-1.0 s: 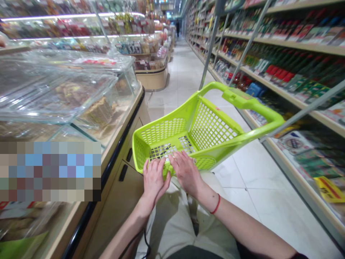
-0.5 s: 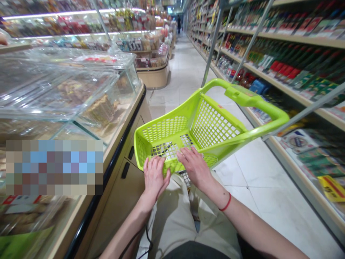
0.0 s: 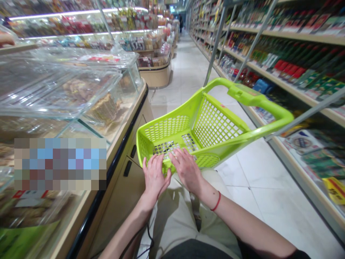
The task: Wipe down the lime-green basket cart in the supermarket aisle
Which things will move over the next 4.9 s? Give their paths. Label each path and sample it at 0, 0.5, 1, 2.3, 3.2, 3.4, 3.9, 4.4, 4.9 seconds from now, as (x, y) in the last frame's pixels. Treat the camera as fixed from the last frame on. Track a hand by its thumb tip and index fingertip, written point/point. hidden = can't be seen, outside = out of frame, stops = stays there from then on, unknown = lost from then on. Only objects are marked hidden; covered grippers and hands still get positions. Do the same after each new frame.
small white wipe: (174, 154) (174, 155) (167, 156) (199, 149) (210, 146) (188, 149) (221, 142) (209, 144) (220, 141)
right hand: (176, 164)/(169, 154) (177, 164)/(169, 156) (167, 165)/(162, 156) (202, 158)/(190, 148) (205, 153)/(198, 143) (188, 158)/(179, 149) (218, 148)/(208, 139) (209, 151)/(199, 143) (215, 148)/(204, 139)

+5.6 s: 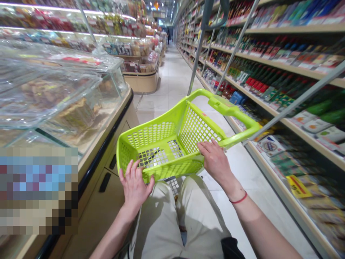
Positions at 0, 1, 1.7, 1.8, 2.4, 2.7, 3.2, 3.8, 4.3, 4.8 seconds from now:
small white wipe: (210, 147) (222, 144) (228, 142) (232, 138) (236, 138) (240, 138) (243, 133) (232, 139) (247, 130) (249, 130)
left hand: (152, 175)/(147, 167) (180, 175)/(181, 157) (179, 176)/(181, 157) (179, 176)/(181, 157) (178, 177)/(180, 158) (178, 177)/(180, 158) (177, 178)/(178, 158) stops
right hand: (207, 154)/(196, 145) (227, 149)/(216, 142) (227, 148)/(218, 140) (232, 145)/(223, 137) (236, 143)/(227, 135) (236, 141)/(231, 132) (241, 136)/(234, 131) (230, 142)/(224, 136) (246, 130)/(239, 127) (249, 130)/(242, 127)

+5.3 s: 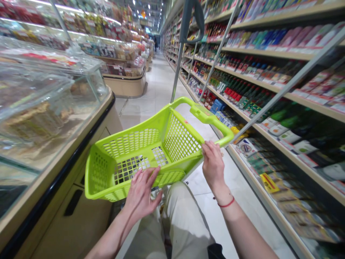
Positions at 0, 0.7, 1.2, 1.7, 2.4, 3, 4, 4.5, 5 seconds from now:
small white wipe: (212, 150) (215, 143) (226, 137) (215, 143) (211, 147) (200, 153) (201, 151) (196, 154) (190, 156)
left hand: (159, 190)/(160, 168) (159, 190)/(160, 168) (159, 190)/(160, 168) (158, 190)/(160, 168) (159, 191)/(160, 168) (159, 190)/(160, 168) (158, 189)/(159, 168) (149, 192)/(150, 171) (149, 192)/(150, 171)
right hand: (206, 152)/(200, 145) (212, 145)/(206, 141) (226, 137)/(220, 134) (214, 146)/(209, 142) (210, 150)/(205, 146) (198, 157)/(191, 153) (202, 156)/(194, 153) (195, 159)/(188, 156) (191, 161)/(183, 158)

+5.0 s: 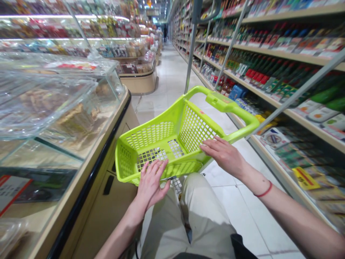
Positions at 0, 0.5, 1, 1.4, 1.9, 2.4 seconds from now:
small white wipe: (208, 146) (193, 152) (198, 150) (200, 150) (188, 156) (198, 152)
right hand: (208, 151)/(200, 148) (193, 157)/(185, 153) (195, 154)/(189, 151) (196, 155)/(190, 151) (185, 159)/(180, 156) (195, 156)/(192, 153)

